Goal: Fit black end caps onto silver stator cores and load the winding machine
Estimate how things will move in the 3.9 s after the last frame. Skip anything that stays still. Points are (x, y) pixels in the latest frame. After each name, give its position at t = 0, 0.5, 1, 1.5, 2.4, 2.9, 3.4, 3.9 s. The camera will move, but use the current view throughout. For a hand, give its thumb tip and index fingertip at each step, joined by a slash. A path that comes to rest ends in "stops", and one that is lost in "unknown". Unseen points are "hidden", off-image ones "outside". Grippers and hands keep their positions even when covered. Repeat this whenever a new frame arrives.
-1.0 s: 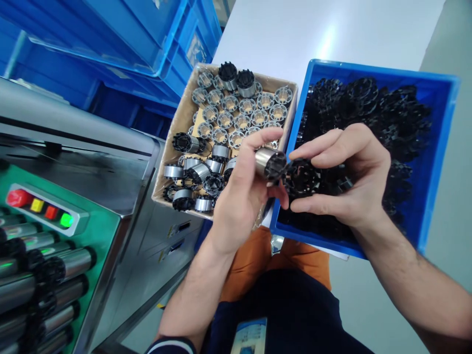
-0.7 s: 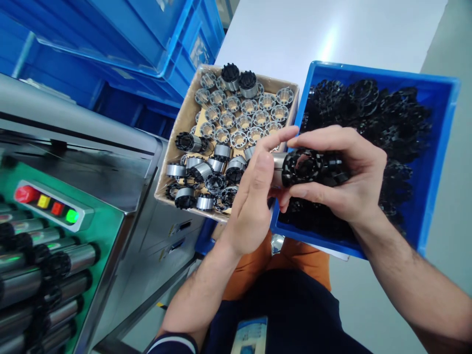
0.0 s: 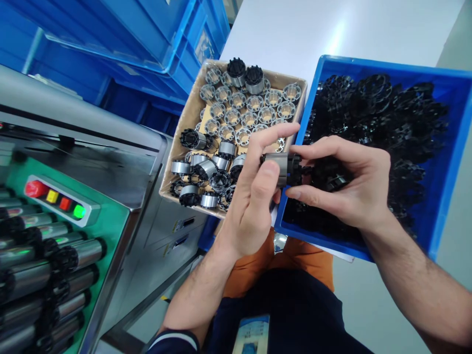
silver stator core: (277, 169) (177, 147) (180, 145) (188, 144) (210, 141) stops
silver stator core: hidden hidden hidden hidden (272, 163) (276, 168) (256, 165) (273, 166)
black end cap: (263, 163) (165, 149) hidden hidden hidden hidden hidden hidden
black end cap: hidden (313, 149) (316, 148) (319, 136) (298, 165) (290, 168) (269, 167) hidden
black end cap: hidden hidden hidden hidden (345, 173) (330, 175) (323, 170) (309, 163)
black end cap: hidden hidden hidden hidden hidden hidden (342, 171) (332, 165)
left hand: (277, 143)/(291, 132) (189, 137)/(189, 134) (192, 130)/(190, 118) (213, 122)/(217, 119) (254, 119)/(285, 158) (287, 144)/(298, 133) (257, 138)/(273, 162) (275, 157)/(286, 143)
right hand: (276, 196)/(286, 157) (304, 163)/(309, 142) (309, 150)/(315, 124) (307, 149)/(316, 121) (288, 187)/(304, 148) (282, 194)/(290, 156) (284, 196)/(308, 150) (282, 198)/(301, 146)

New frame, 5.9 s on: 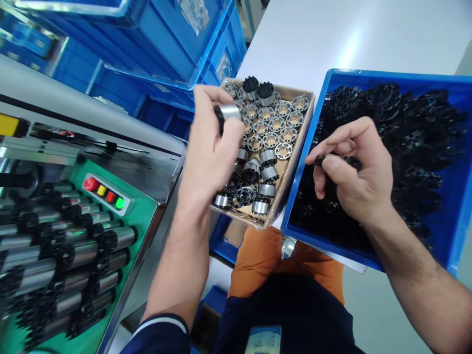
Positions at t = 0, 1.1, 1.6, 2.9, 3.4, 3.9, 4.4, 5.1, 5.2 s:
silver stator core: hidden (274, 158) (287, 165) (258, 170) (271, 168) (282, 167) (286, 172) (221, 104) (229, 114)
black end cap: (324, 160) (313, 162) (296, 167) hidden hidden hidden hidden hidden hidden
black end cap: hidden (342, 173) (333, 177) (321, 166) (309, 169) (306, 164) (297, 172) hidden hidden
right hand: (313, 161)/(319, 149) (292, 190)/(311, 146) (289, 189)/(295, 156) (324, 154)/(300, 134) (297, 183)/(307, 163) (299, 185)/(309, 145) (288, 201)/(298, 166) (327, 162)/(330, 147) (326, 164)/(327, 153)

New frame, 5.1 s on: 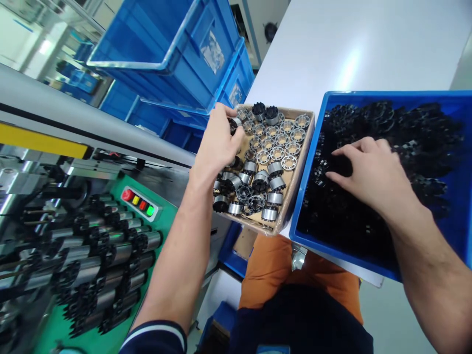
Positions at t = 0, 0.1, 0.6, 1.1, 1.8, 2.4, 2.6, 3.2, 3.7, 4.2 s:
silver stator core: (233, 126) (239, 132) hidden hidden (244, 144) stops
silver stator core: hidden hidden hidden (248, 137) (283, 191) (286, 189) (292, 187) (292, 187) (297, 195) (282, 185)
silver stator core: hidden hidden hidden (247, 117) (266, 160) (288, 212) (290, 209) (292, 207) hidden hidden
black end cap: hidden hidden hidden hidden (309, 181) (301, 186) (299, 185) (301, 186) (295, 206) hidden
black end cap: hidden hidden hidden hidden (330, 177) (339, 181) (331, 181) (331, 184) (329, 180) (309, 179)
left hand: (242, 130)/(238, 119) (240, 137)/(242, 126) (246, 150)/(252, 143) (250, 136)/(245, 128) (320, 194)/(301, 181) (295, 182)/(294, 184) (295, 167)/(298, 164) (296, 176)/(301, 168) (335, 195)/(313, 185) (301, 172)/(296, 163)
right hand: (330, 170)/(332, 157) (330, 172)/(330, 162) (324, 191)/(330, 173) (334, 188)/(333, 180) (304, 200)/(313, 174) (302, 181)/(297, 173) (298, 177)/(298, 174) (299, 179)/(299, 184) (318, 180)/(291, 157) (303, 197)/(307, 182)

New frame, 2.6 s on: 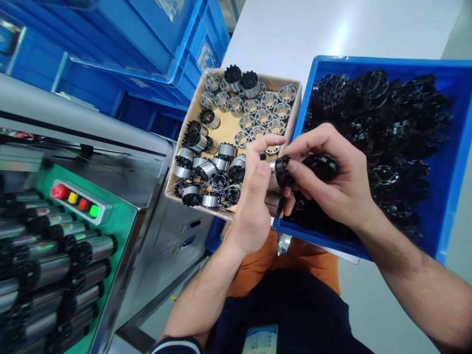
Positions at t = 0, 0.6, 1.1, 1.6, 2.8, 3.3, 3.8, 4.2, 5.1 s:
silver stator core: (273, 176) (274, 176) (279, 186) (259, 174) (250, 158) (217, 127) stops
silver stator core: (272, 203) (274, 200) hidden hidden hidden hidden (215, 205) (230, 210) (243, 221)
black end cap: (283, 172) (285, 174) (278, 198) hidden hidden hidden hidden hidden hidden
black end cap: (322, 167) (322, 171) (321, 165) (295, 166) hidden hidden hidden hidden hidden
left hand: (278, 149)/(282, 146) (278, 161)/(286, 151) (325, 184)/(300, 171) (285, 156)/(279, 144) (275, 146)/(259, 129) (247, 134)/(231, 104) (250, 193)/(258, 161) (250, 224)/(251, 207) (231, 185)/(277, 200)
right hand: (281, 162)/(282, 159) (283, 165)/(282, 171) (306, 166)/(272, 136) (287, 188)/(293, 169) (287, 166)/(295, 137) (311, 159)/(303, 148) (300, 185)/(303, 158) (317, 167)/(313, 156) (333, 149)/(322, 137)

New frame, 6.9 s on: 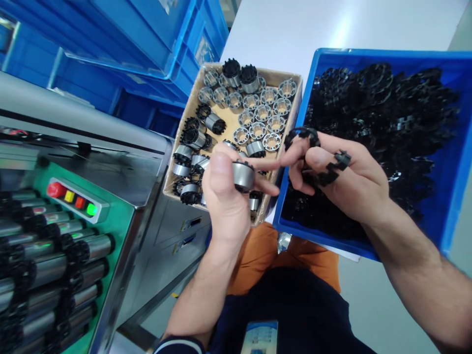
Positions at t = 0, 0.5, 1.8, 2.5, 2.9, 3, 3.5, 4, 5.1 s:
silver stator core: (242, 176) (241, 201) (271, 178) (216, 135) hidden hidden hidden hidden hidden
silver stator core: hidden hidden hidden hidden hidden hidden (252, 138) (268, 165) (254, 178)
silver stator core: hidden hidden hidden hidden hidden hidden (246, 177) (266, 195) hidden
black end cap: (251, 178) (243, 187) hidden hidden hidden hidden hidden hidden hidden
black end cap: (301, 141) (289, 184) (282, 179) hidden hidden hidden hidden hidden hidden
black end cap: (334, 167) (331, 202) (318, 191) (314, 154) (310, 143) (305, 138) (305, 151) (282, 164) (255, 190)
black end cap: hidden hidden hidden hidden hidden hidden hidden (320, 177) (290, 163)
left hand: (209, 131)/(251, 169) (283, 194)/(270, 191) (265, 152)/(291, 163) (229, 128)/(225, 130) (234, 132)/(248, 126) (232, 129)/(245, 124) (256, 121)/(251, 139) (273, 138)/(283, 143) (297, 169)/(278, 164)
right hand: (301, 155)/(281, 167) (294, 216)/(295, 185) (287, 173)/(275, 169) (300, 154)/(292, 150) (298, 150)/(321, 138) (304, 149)/(317, 138) (293, 184)/(293, 135) (271, 190)/(277, 149) (289, 180)/(293, 144)

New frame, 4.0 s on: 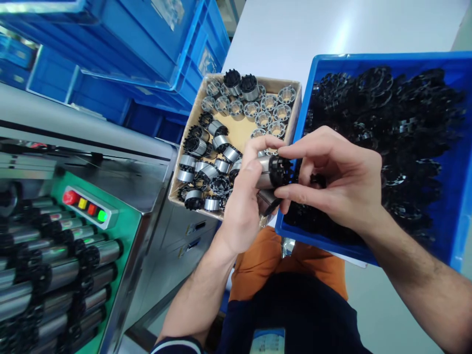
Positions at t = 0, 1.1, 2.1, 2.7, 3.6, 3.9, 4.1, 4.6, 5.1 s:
silver stator core: (266, 172) (253, 185) (274, 171) (238, 135) stops
silver stator core: (265, 202) hidden (269, 202) (247, 203) (214, 204) (238, 198) (251, 196) (235, 189) (258, 188)
black end cap: (280, 171) (255, 197) hidden hidden hidden hidden hidden hidden hidden
black end cap: (317, 184) (287, 171) (284, 171) hidden hidden hidden hidden hidden hidden
black end cap: hidden hidden hidden hidden (320, 163) (328, 145) (297, 177) (273, 179) (270, 187)
left hand: (270, 147)/(281, 150) (295, 175)/(278, 170) (269, 155)/(290, 156) (273, 143)/(243, 110) (217, 187)/(221, 158) unknown
right hand: (269, 197)/(275, 157) (287, 187)/(290, 152) (277, 203)/(279, 167) (297, 181)/(300, 147) (314, 169)/(302, 163) (300, 141)/(308, 149) (286, 171)/(263, 147) (271, 206)/(280, 192) (268, 206)/(269, 181)

